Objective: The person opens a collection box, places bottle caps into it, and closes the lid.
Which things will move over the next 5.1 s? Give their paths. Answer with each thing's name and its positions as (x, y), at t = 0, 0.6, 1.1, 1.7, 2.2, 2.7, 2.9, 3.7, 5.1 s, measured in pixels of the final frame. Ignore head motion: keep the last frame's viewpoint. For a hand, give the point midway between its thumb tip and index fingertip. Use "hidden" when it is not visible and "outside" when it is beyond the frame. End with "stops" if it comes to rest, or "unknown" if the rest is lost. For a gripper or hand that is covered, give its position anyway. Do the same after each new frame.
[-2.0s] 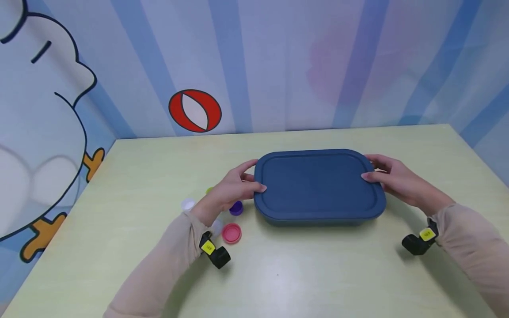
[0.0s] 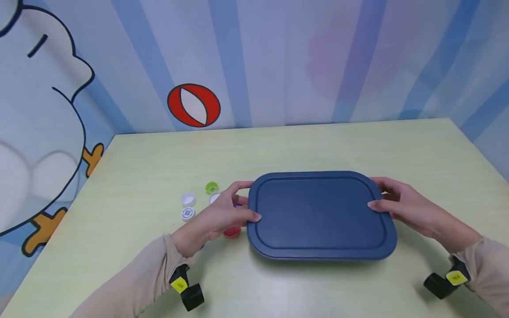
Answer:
dark blue plastic box: (320, 231) (322, 238) (323, 244) stops
dark blue box lid: (321, 214) (322, 222) (325, 228) (325, 229) (325, 229) (326, 231) (326, 231) (326, 230) (326, 192)
left hand: (257, 196) (257, 204) (258, 209) (257, 208) (257, 206) (256, 207) (256, 206) (256, 205) (255, 174)

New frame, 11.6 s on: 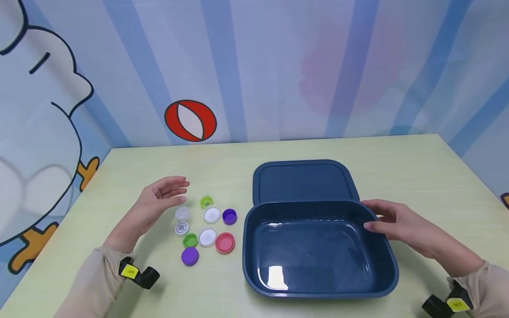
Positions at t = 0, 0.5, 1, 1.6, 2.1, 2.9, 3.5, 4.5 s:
plain white bottle cap: (182, 215) (182, 215) (182, 214) (184, 214) (185, 209) (210, 206) (233, 206) (284, 207)
left hand: (193, 185) (183, 197) (190, 207) (194, 209) (196, 206) (218, 203) (240, 203) (287, 207)

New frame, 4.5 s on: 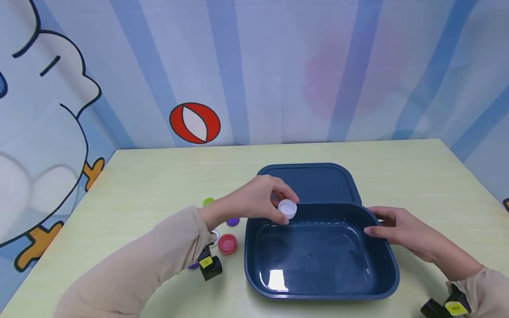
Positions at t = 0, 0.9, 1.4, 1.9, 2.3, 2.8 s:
plain white bottle cap: (287, 208) (332, 213) (348, 234) (346, 238) (349, 235) (350, 235)
left hand: (290, 208) (332, 213) (346, 232) (344, 236) (348, 230) (347, 227)

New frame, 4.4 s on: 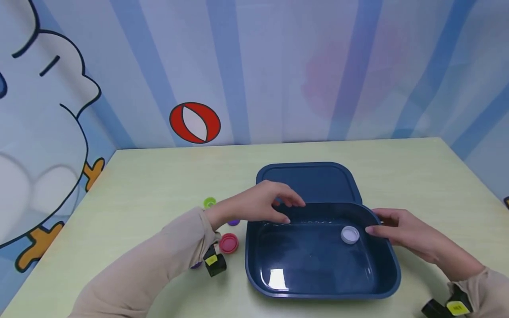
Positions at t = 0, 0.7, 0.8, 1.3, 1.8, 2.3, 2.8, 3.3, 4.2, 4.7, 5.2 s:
white bottle cap with printed code: hidden (188, 232) (188, 232) (188, 232) (188, 232) (188, 232) (188, 232) (189, 232) (191, 226) (196, 225) (205, 225)
left hand: (293, 209) (261, 206) (257, 206) (236, 208) (220, 210) (203, 217) (198, 221) (197, 227) (199, 220) (205, 221) (213, 221)

